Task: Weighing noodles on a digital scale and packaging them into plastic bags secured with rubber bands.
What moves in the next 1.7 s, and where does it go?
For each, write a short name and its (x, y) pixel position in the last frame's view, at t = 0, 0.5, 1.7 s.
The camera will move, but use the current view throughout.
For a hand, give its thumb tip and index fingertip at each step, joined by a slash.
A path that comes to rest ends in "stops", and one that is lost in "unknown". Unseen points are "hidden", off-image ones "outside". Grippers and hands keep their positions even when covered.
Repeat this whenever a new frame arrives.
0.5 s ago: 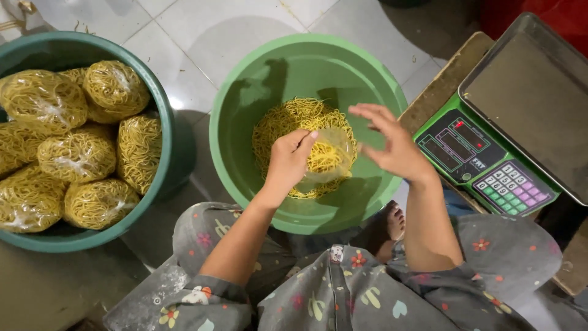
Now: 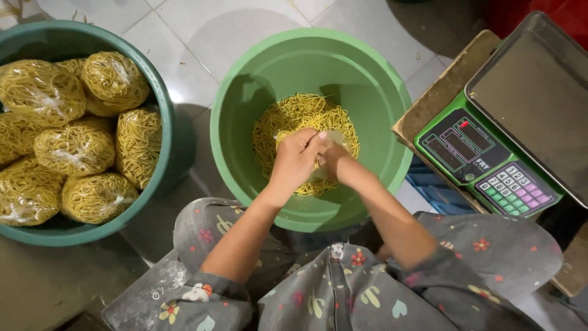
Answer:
clear plastic bag partly filled with noodles: (323, 149) (270, 127) (218, 126)
left hand: (319, 135)/(321, 147) (239, 108)/(246, 106) (175, 98)/(192, 96)
right hand: (325, 159)/(319, 162) (328, 117)/(330, 96) (332, 164)/(321, 140)

